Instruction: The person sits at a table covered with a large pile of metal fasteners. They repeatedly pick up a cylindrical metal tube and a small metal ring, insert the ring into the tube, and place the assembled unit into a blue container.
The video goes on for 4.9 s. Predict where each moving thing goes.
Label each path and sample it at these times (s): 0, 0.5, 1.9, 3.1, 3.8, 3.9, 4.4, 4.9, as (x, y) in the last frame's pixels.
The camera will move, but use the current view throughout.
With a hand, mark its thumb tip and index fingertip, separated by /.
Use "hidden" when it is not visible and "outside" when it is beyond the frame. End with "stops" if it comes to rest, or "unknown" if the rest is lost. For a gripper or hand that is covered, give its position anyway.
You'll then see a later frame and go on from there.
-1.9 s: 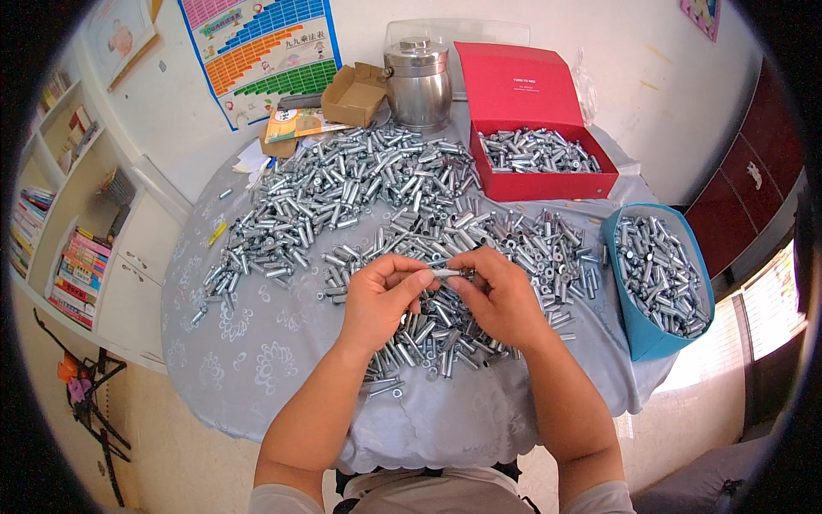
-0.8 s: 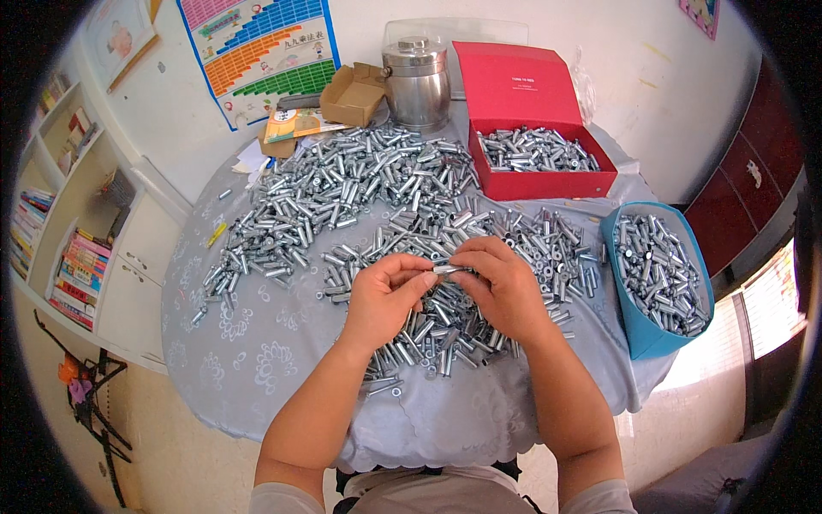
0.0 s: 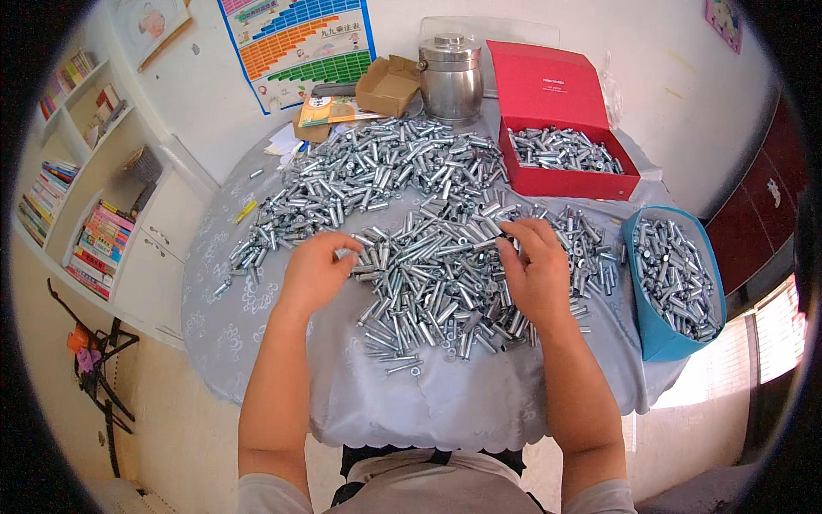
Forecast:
silver metal sleeve anchor: hidden (359, 278) (465, 259) (463, 254) (461, 249) (462, 253) hidden hidden
left hand: (352, 258)/(357, 245) (355, 286)/(356, 269) (445, 261)/(453, 250) (446, 258)/(452, 248) (448, 257)/(453, 247) (451, 260)/(455, 251) (425, 239)/(429, 228) (364, 287)/(369, 271)
right hand: (504, 245)/(508, 229) (506, 242)/(508, 228) (480, 268)/(479, 254) (480, 260)/(480, 249) (480, 264)/(478, 243) (480, 265)/(478, 245) (505, 245)/(507, 227) (497, 248)/(499, 234)

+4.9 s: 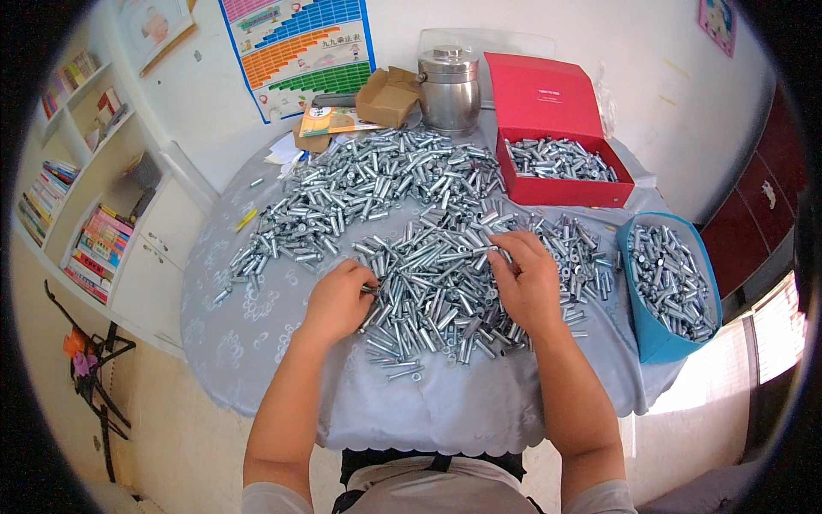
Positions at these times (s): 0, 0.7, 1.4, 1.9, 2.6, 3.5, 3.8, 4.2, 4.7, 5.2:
silver metal sleeve anchor: (370, 288) (458, 265) (458, 263) (460, 262) (453, 260) (469, 264) hidden hidden hidden hidden
silver metal sleeve anchor: hidden hidden hidden hidden hidden hidden hidden (357, 280) (421, 259) (465, 259)
left hand: (365, 294)/(370, 279) (444, 266)/(450, 252) (442, 266)/(445, 253) (443, 267)/(447, 254) (435, 248)/(435, 272) (451, 268)/(450, 265) (426, 258)/(426, 247) (349, 287)/(360, 279) (413, 260)/(418, 246) (448, 259)/(452, 247)
right hand: (495, 256)/(497, 242) (481, 268)/(476, 270) (479, 273)/(478, 258) (479, 274)/(480, 258) (488, 270)/(479, 258) (483, 271)/(481, 256) (498, 258)/(500, 237) (495, 258)/(496, 239) (491, 258)/(491, 249) (482, 270)/(483, 252)

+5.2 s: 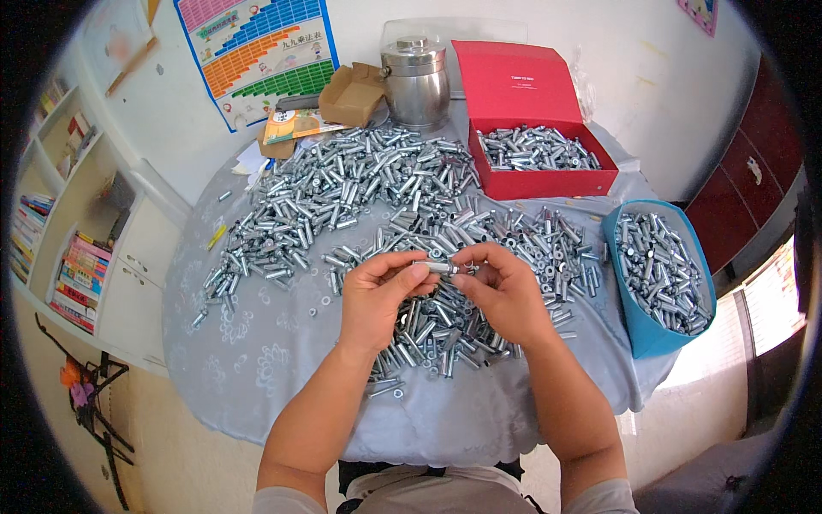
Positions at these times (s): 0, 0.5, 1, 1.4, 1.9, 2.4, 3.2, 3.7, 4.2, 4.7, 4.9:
silver metal sleeve anchor: hidden hidden hidden hidden hidden hidden (333, 278) (391, 260) (441, 266) stops
left hand: (420, 269)/(423, 255) (422, 274)/(425, 260) (423, 275)/(424, 260) (421, 271)/(424, 260) (415, 264)/(416, 259) (427, 275)/(427, 268) (335, 291)/(323, 291) (379, 274)/(379, 262) (419, 271)/(425, 260) stops
right hand: (457, 278)/(457, 258) (460, 273)/(457, 258) (459, 275)/(457, 257) (457, 276)/(456, 262) (464, 274)/(459, 249) (469, 273)/(465, 254) (476, 260)/(476, 239) (469, 261)/(468, 252) (460, 281)/(458, 258) stops

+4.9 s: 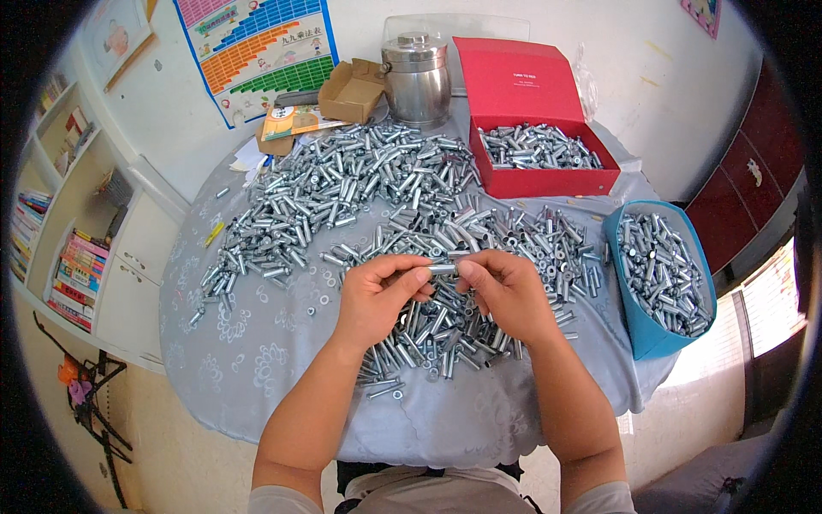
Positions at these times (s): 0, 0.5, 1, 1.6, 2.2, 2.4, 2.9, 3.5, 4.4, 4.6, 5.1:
silver metal sleeve anchor: (443, 269) (441, 266) (431, 265) (437, 259) (467, 253) hidden hidden hidden hidden hidden hidden
silver metal sleeve anchor: hidden hidden hidden hidden hidden hidden (347, 276) (436, 271) (442, 267) stops
left hand: (422, 272)/(429, 262) (421, 266)/(427, 269) (409, 249)/(415, 282) (421, 259)/(425, 271) (427, 272)/(429, 263) (383, 248)/(384, 238) (350, 287)/(335, 285) (428, 279)/(433, 264) (423, 273)/(431, 262) stops
right hand: (460, 276)/(458, 260) (466, 277)/(462, 259) (463, 273)/(456, 258) (460, 275)/(458, 247) (485, 260)/(482, 243) (486, 257)/(485, 237) (477, 260)/(477, 246) (464, 270)/(462, 270) (462, 278)/(462, 257) stops

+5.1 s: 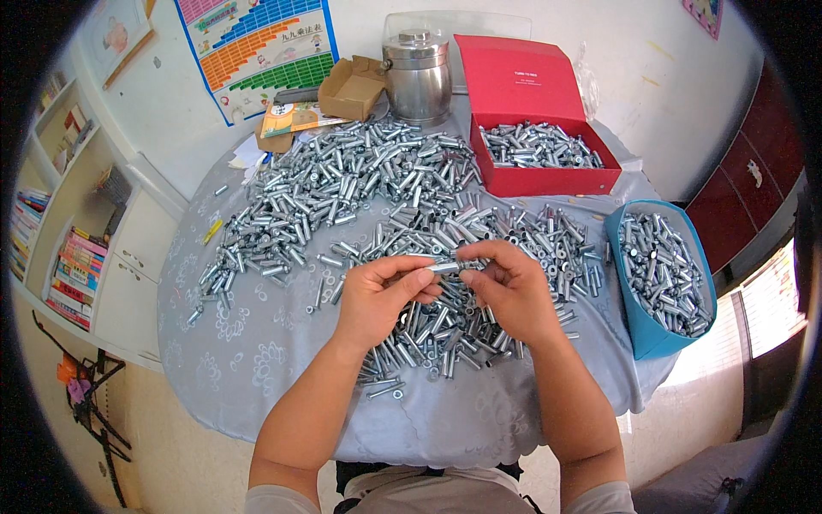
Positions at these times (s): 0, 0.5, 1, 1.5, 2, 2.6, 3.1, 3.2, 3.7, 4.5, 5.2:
silver metal sleeve anchor: hidden hidden hidden hidden hidden (349, 273) (444, 269) (444, 267) (445, 267) (445, 265) (436, 261)
left hand: (425, 272)/(433, 261) (422, 270)/(430, 260) (410, 257)/(418, 262) (427, 268)/(433, 262) (370, 254)/(370, 243) (343, 281)/(342, 271) (429, 274)/(433, 261) (427, 272)/(432, 260) (423, 268)/(429, 260) (422, 266)/(427, 259) (415, 251)/(419, 269)
right hand: (465, 273)/(462, 254) (464, 272)/(463, 256) (475, 267)/(471, 247) (462, 276)/(457, 258) (482, 259)/(484, 237) (471, 263)/(473, 250) (467, 270)/(465, 272) (463, 275)/(466, 265) (465, 271)/(462, 257) (466, 273)/(464, 261) (475, 268)/(470, 253)

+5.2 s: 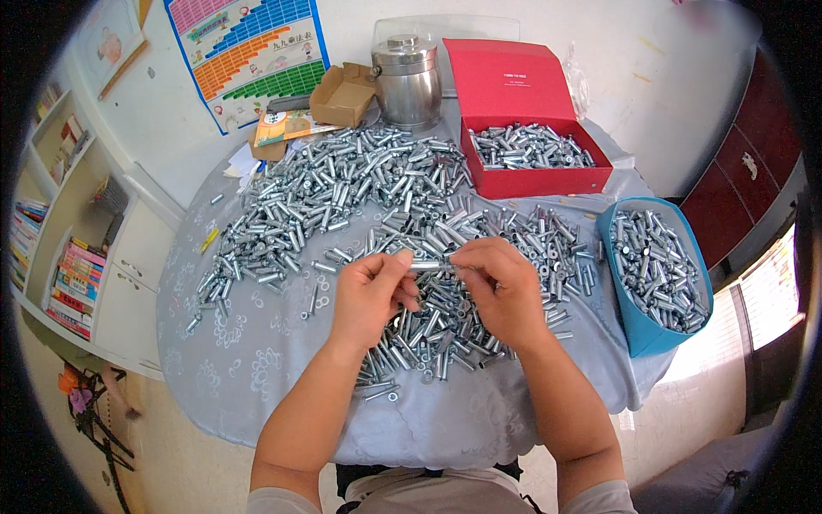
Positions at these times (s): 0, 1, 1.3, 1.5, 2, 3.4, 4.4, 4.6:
silver metal sleeve anchor: hidden hidden hidden (328, 275) (429, 268) (432, 269) (416, 271) (421, 262)
left hand: (405, 256)/(410, 274) (371, 253)/(374, 242) (321, 277)/(328, 265) (321, 280)/(322, 269) (413, 273)/(415, 257) (415, 275)/(419, 265) (398, 256)/(401, 279) (401, 257)/(406, 273)
right hand: (465, 271)/(459, 257) (481, 255)/(479, 242) (478, 254)/(479, 239) (478, 255)/(480, 239) (455, 267)/(450, 281) (455, 278)/(452, 259) (460, 275)/(455, 257) (461, 272)/(458, 243)

